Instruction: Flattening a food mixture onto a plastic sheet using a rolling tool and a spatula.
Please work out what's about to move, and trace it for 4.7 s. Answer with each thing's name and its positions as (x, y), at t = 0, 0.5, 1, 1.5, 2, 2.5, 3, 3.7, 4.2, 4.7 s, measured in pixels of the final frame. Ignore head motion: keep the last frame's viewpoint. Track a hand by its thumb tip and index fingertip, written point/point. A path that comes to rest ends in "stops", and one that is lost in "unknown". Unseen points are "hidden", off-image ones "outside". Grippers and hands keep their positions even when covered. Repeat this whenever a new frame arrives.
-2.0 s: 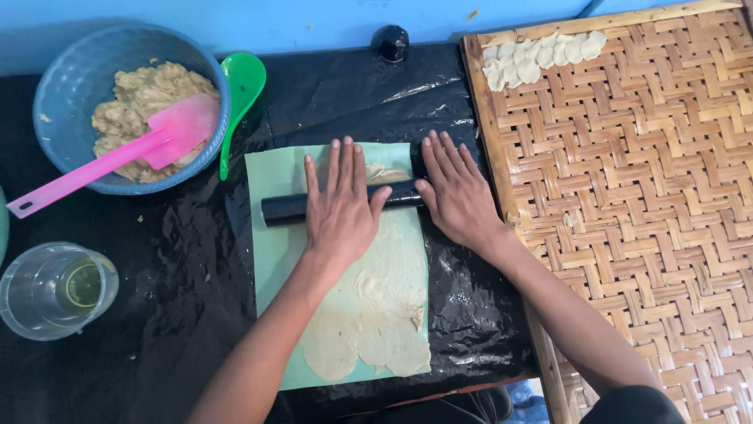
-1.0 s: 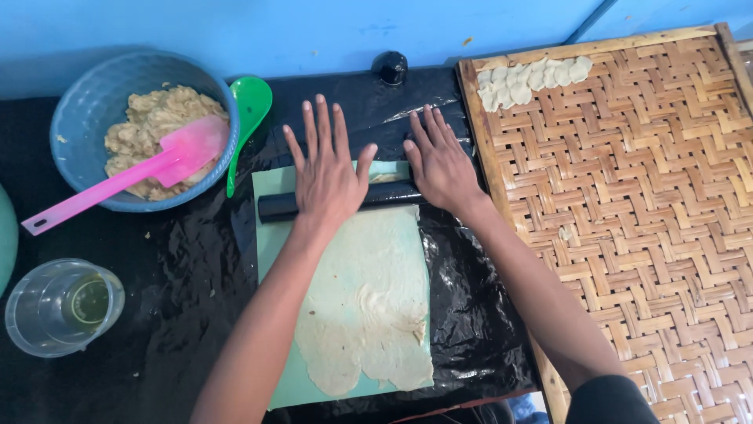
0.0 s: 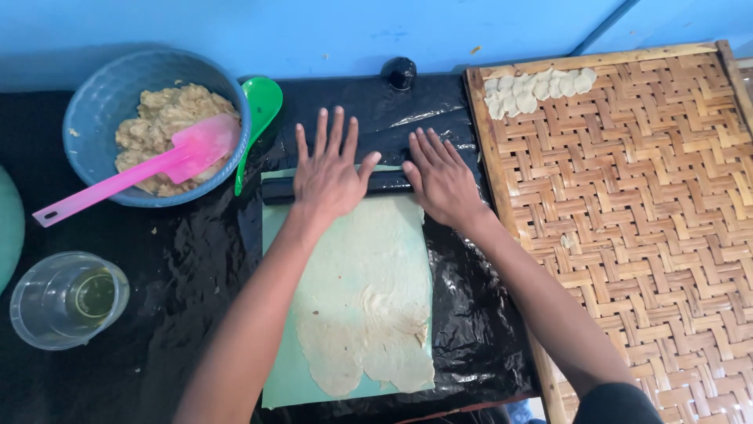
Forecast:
black rolling pin: (359, 184) (360, 211) (357, 176) (366, 155) (372, 135) (368, 120) (367, 120) (375, 89) (221, 216) (245, 295)
small piece of dough: hidden hidden hidden hidden hidden (388, 144) (385, 143) (397, 128) (298, 247) (299, 244)
left hand: (376, 154)/(352, 118) (345, 254)/(352, 216) (374, 172)/(345, 133) (371, 154)/(361, 124) (366, 136)/(352, 109) (361, 102)/(336, 108) (360, 100)/(336, 109) (364, 119)/(341, 85) (222, 300)/(214, 275) (275, 346)/(239, 343)
right hand: (408, 167)/(415, 133) (419, 228)/(433, 183) (406, 174)/(416, 134) (412, 121)/(427, 95) (434, 89)/(436, 77) (408, 143)/(416, 143) (393, 145)/(400, 138) (406, 129)/(410, 124) (305, 247)/(301, 236) (302, 239)/(304, 228)

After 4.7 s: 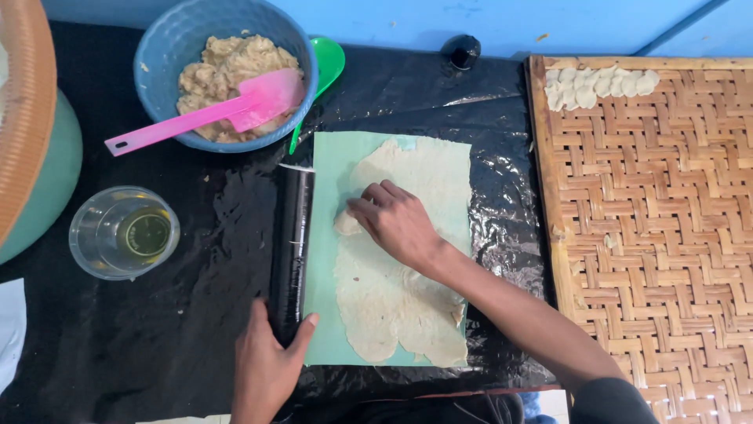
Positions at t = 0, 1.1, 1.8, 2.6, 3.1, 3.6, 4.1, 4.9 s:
black rolling pin: (289, 265) (361, 271) (368, 253) (388, 223) (383, 197) (409, 237) (406, 227) (399, 189)
green plastic sheet with flattened dough: (386, 253) (440, 259) (450, 243) stops
small piece of dough: (347, 223) (400, 233) hidden hidden hidden hidden hidden hidden
left hand: (315, 318)/(279, 310) (371, 326)/(356, 306) (376, 280)/(349, 247) (395, 221)/(360, 178) (377, 222)/(365, 188) (404, 255)/(390, 216) (408, 228)/(379, 181) (394, 141)/(364, 102)
right hand: (352, 218)/(354, 207) (394, 150)/(394, 147) (479, 186)/(484, 176) (414, 206)/(414, 163) (414, 158)/(422, 120) (438, 235)/(445, 191) (430, 220)/(442, 173) (431, 132)/(453, 95)

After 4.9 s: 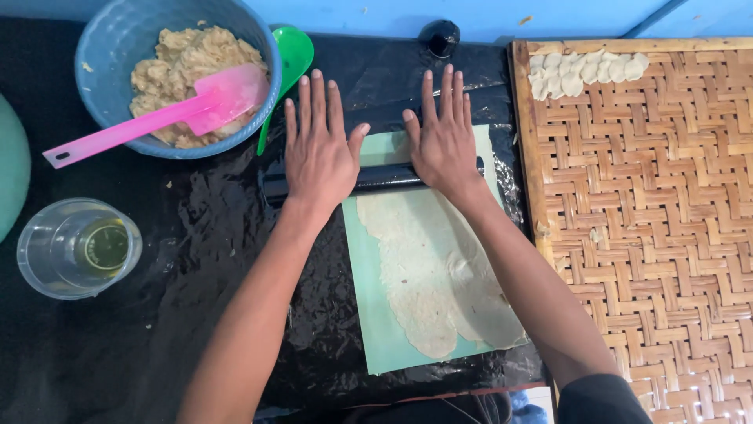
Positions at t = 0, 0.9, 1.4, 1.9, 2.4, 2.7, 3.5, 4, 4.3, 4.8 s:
black rolling pin: (374, 179) (382, 256) (391, 226) (400, 255) (399, 230) (407, 210) (415, 187) (410, 228) (412, 222) (414, 215)
green plastic sheet with flattened dough: (424, 246) (424, 246) (424, 246) (424, 246) (440, 242) (435, 226) (465, 164) stops
left hand: (365, 128)/(330, 84) (357, 280)/(347, 244) (376, 238)/(356, 193) (381, 286)/(362, 238) (371, 271)/(356, 235) (376, 249)/(361, 210) (427, 184)/(408, 141) (402, 247)/(404, 199) (393, 236)/(407, 205) (423, 210)/(409, 160)
right hand: (407, 116)/(430, 73) (431, 274)/(444, 237) (419, 231)/(436, 183) (438, 292)/(450, 240) (470, 355)/(480, 319) (476, 335)/(491, 310) (474, 169)/(494, 129) (472, 260)/(490, 215) (503, 217)/(499, 193) (479, 205)/(502, 162)

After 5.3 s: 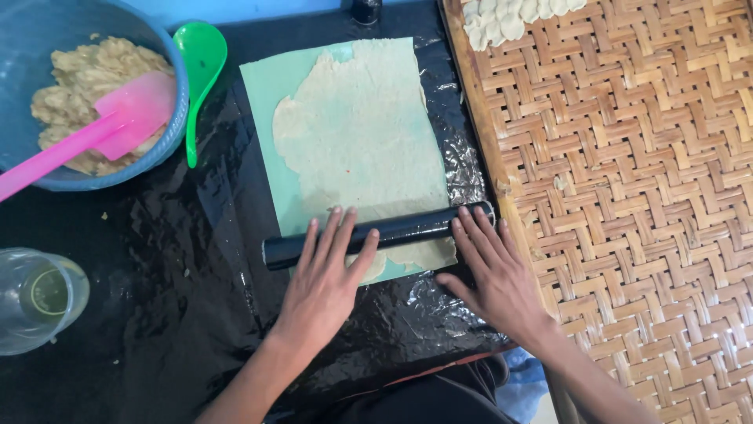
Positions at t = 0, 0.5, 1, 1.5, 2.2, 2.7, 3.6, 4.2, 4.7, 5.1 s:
black rolling pin: (379, 233) (376, 190) (365, 204) (366, 214) (365, 214) (366, 225) (374, 215) (369, 246) (378, 267) (381, 286)
left hand: (342, 269)/(371, 228) (350, 217)/(357, 168) (384, 192)/(354, 145) (377, 231)/(374, 188) (388, 213)/(370, 163) (383, 240)/(360, 192) (357, 220)/(367, 191) (384, 266)/(358, 217) (383, 311)/(373, 275) (374, 303)/(370, 272)
right hand: (438, 279)/(457, 219) (418, 270)/(435, 169) (421, 163)/(430, 114) (461, 180)/(461, 135) (448, 180)/(464, 137) (447, 214)/(466, 165) (443, 169)/(453, 158) (437, 234)/(452, 185) (460, 297)/(461, 255) (467, 268)/(465, 246)

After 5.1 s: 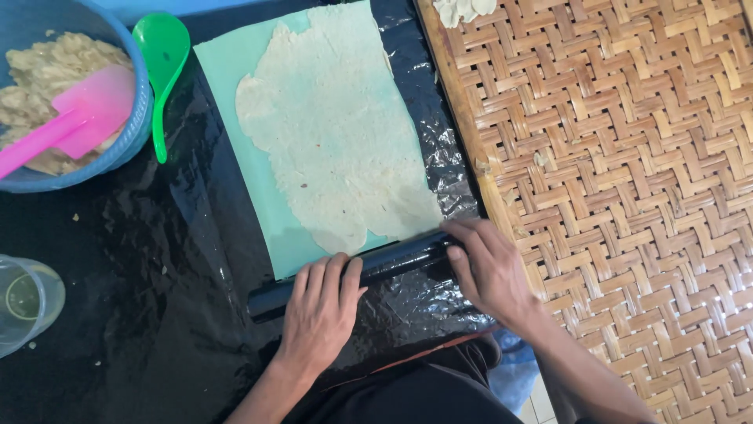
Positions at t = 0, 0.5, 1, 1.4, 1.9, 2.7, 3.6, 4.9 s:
black rolling pin: (365, 270) (349, 204) (359, 237) (372, 261) (375, 278) (347, 229) (445, 136) (500, 114)
pink spatula: (32, 144) (32, 144) (32, 144) (32, 144) (32, 144) (32, 144) (37, 162) (301, 299)
left hand: (360, 287)/(354, 257) (373, 220)/(335, 174) (388, 286)/(351, 232) (407, 324)/(372, 272) (354, 298)/(363, 260) (356, 280)/(322, 227) (35, 171)/(17, 181) (319, 292)/(306, 304)
right hand: (450, 246)/(447, 225) (392, 155)/(398, 113) (423, 234)/(432, 183) (448, 284)/(444, 241) (443, 257)/(440, 231) (409, 241)/(414, 189) (457, 178)/(485, 141) (362, 299)/(369, 251)

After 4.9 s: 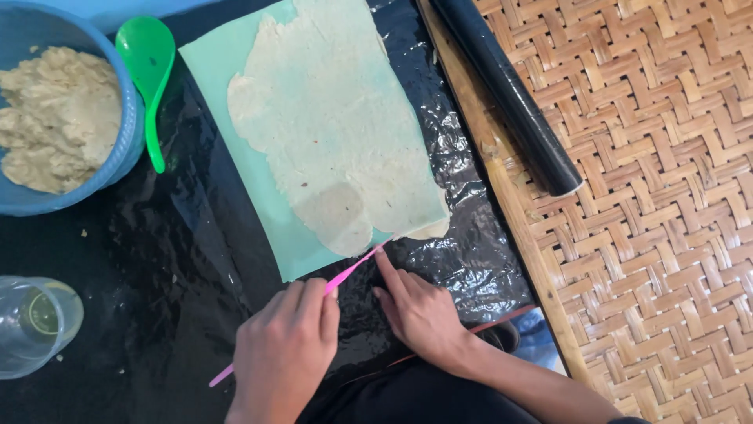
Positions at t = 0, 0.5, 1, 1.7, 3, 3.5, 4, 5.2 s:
pink spatula: (312, 298) (329, 283) (324, 273) (329, 270) (358, 249) (365, 248) (391, 252) (422, 253)
left hand: (330, 290)/(317, 302) (339, 280)/(330, 275) (334, 266)/(324, 278) (344, 262)/(332, 280) (362, 257)/(362, 232) (370, 255)/(370, 233) (397, 256)/(386, 261) (429, 263)/(421, 256)
right hand: (376, 292)/(381, 244) (366, 284)/(375, 239) (370, 279)/(374, 231) (379, 287)/(373, 235) (380, 294)/(374, 250) (381, 293)/(379, 263) (395, 317)/(396, 299) (473, 280)/(471, 260)

